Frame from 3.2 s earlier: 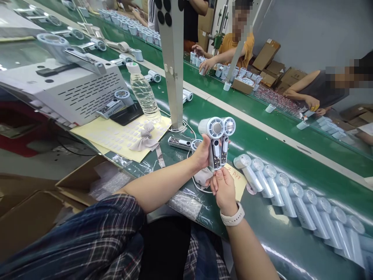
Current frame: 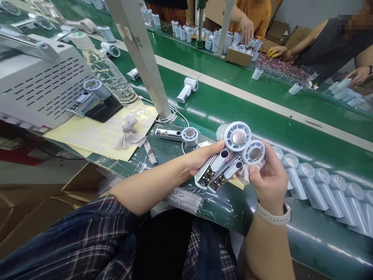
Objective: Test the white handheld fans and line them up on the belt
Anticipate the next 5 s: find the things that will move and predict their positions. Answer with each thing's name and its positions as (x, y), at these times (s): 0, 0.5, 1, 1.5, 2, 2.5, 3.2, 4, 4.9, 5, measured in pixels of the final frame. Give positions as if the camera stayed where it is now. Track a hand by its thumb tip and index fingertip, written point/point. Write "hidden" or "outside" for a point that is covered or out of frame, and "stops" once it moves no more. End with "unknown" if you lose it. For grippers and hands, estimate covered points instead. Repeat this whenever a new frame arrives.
white handheld fan: (226, 153) (223, 148) (240, 157) (225, 134) (230, 134) (229, 135) (229, 137) (225, 136) (228, 145) (226, 143)
white handheld fan: (240, 163) (240, 161) (252, 132) (255, 145) (259, 146) (259, 148) (257, 149) (255, 150) (256, 157) (256, 158)
small grey wiping cloth: (247, 173) (249, 174) (245, 160) (241, 147) stops
left hand: (223, 140)/(226, 163) (220, 132)/(224, 159) (228, 170)/(233, 157) (230, 153)/(230, 136) (232, 159)/(231, 144) (232, 157)/(233, 142) (234, 151)/(229, 142) (228, 139)/(224, 135) (232, 151)/(231, 148) (229, 144)/(230, 146)
right hand: (249, 162)/(259, 141) (249, 162)/(261, 141) (234, 165)/(232, 146) (243, 160)/(245, 149) (247, 159)/(245, 153) (244, 159)/(244, 152) (250, 156)/(244, 154) (263, 152)/(243, 153) (263, 154)/(247, 158) (265, 155)/(247, 159)

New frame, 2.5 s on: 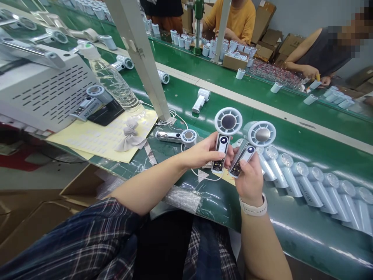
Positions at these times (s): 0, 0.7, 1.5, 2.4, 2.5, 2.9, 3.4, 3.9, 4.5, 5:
white handheld fan: (225, 135) (226, 137) (222, 137) (224, 144) (223, 143) (229, 143) (232, 145) (232, 146) (201, 179) (204, 138)
white handheld fan: (253, 147) (252, 148) (250, 149) (251, 156) (251, 157) (257, 155) (253, 155) (260, 157) (272, 169) (285, 183)
small grey wiping cloth: (238, 145) (237, 146) (240, 145) (239, 147) (238, 146) (209, 157) stops
left hand: (228, 156)/(229, 142) (230, 150)/(226, 143) (224, 139)/(221, 136) (228, 150)/(228, 148) (226, 144)/(227, 146) (226, 149)/(229, 139) (228, 147)/(222, 144) (230, 159)/(228, 144) (196, 186)/(214, 134) (214, 135)/(201, 113)
right hand: (240, 157)/(239, 151) (245, 155)/(239, 153) (258, 151)/(239, 152) (258, 153)/(243, 156) (259, 153)/(243, 158) (267, 157)/(254, 149) (255, 155)/(255, 147) (241, 162)/(254, 148) unknown

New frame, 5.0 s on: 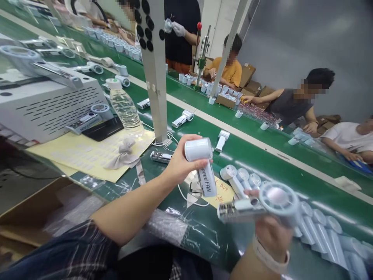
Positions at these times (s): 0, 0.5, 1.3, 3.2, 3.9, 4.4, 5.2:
white handheld fan: (201, 162) (215, 183) outside hidden hidden hidden hidden
white handheld fan: (265, 205) (230, 192) outside hidden hidden hidden hidden
white handheld fan: (221, 140) (221, 140) (221, 140) (221, 140) (235, 136) (207, 131) (213, 150)
left hand: (210, 160)/(200, 140) (216, 198)/(220, 169) (221, 183)/(219, 175) (219, 185)/(220, 178) (218, 183)/(226, 169) (215, 168)/(215, 152) (203, 147)/(210, 153)
right hand: (267, 208)/(276, 185) (214, 212)/(234, 171) outside unknown

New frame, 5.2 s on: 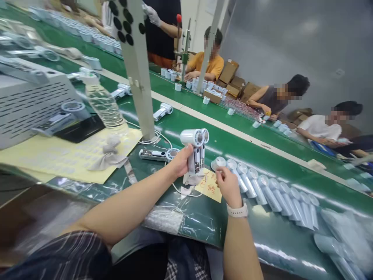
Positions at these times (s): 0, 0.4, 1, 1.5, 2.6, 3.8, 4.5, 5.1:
white handheld fan: (202, 146) (192, 139) (191, 143) (186, 141) (195, 143) (217, 157) (212, 158) (207, 157)
white handheld fan: (193, 148) (186, 140) (185, 144) (184, 144) (187, 148) (204, 150) (201, 150) (205, 153)
white charging cable: (186, 194) (184, 191) (175, 190) (174, 191) (184, 193) stops
left hand: (192, 142)/(200, 148) (176, 133)/(195, 145) (176, 140)/(193, 152) (178, 144)/(194, 153) (188, 148)/(197, 154) (208, 167)/(207, 154) (207, 161)/(203, 154) (209, 163)/(206, 155)
right hand: (217, 173)/(213, 171) (207, 177)/(205, 177) (189, 176)/(191, 184) (195, 172)/(194, 184) (209, 170)/(206, 164) (219, 169)/(218, 165) (219, 168)/(218, 166) (219, 166)/(218, 164)

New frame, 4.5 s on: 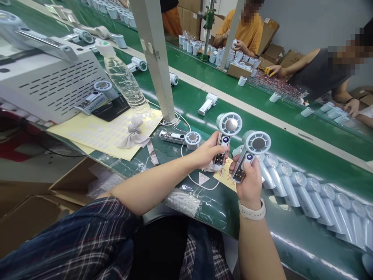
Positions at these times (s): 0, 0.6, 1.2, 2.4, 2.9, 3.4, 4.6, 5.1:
white handheld fan: (251, 153) (252, 153) (252, 156) (258, 167) (258, 161) (249, 161) hidden outside
white handheld fan: (226, 136) (229, 140) (229, 145) (229, 148) (234, 150) (231, 151) (217, 139) (156, 163)
left hand: (230, 150)/(225, 141) (232, 153)/(228, 143) (231, 145)/(223, 142) (225, 150)/(230, 143) (229, 153)/(228, 146) (231, 145)/(224, 147) (216, 151)/(213, 121) (200, 135)/(203, 116)
right hand: (245, 160)/(243, 157) (244, 157)/(243, 155) (259, 155)/(241, 152) (265, 165)/(250, 159) (262, 160)/(261, 150) (256, 157)/(245, 151) unknown

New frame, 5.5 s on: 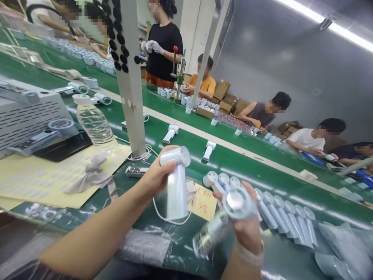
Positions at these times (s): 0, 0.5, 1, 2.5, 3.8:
white handheld fan: (253, 226) (229, 206) (323, 266) hidden hidden
white handheld fan: (176, 177) (221, 203) (305, 258) hidden hidden
white handheld fan: (209, 151) (209, 151) (209, 151) (204, 139) (195, 164)
white handheld fan: (170, 134) (170, 134) (170, 134) (170, 134) (189, 169)
left hand: (178, 163)/(181, 152) (202, 200)/(206, 178) (203, 194)/(206, 180) (200, 193)/(206, 182) (192, 156)/(197, 160)

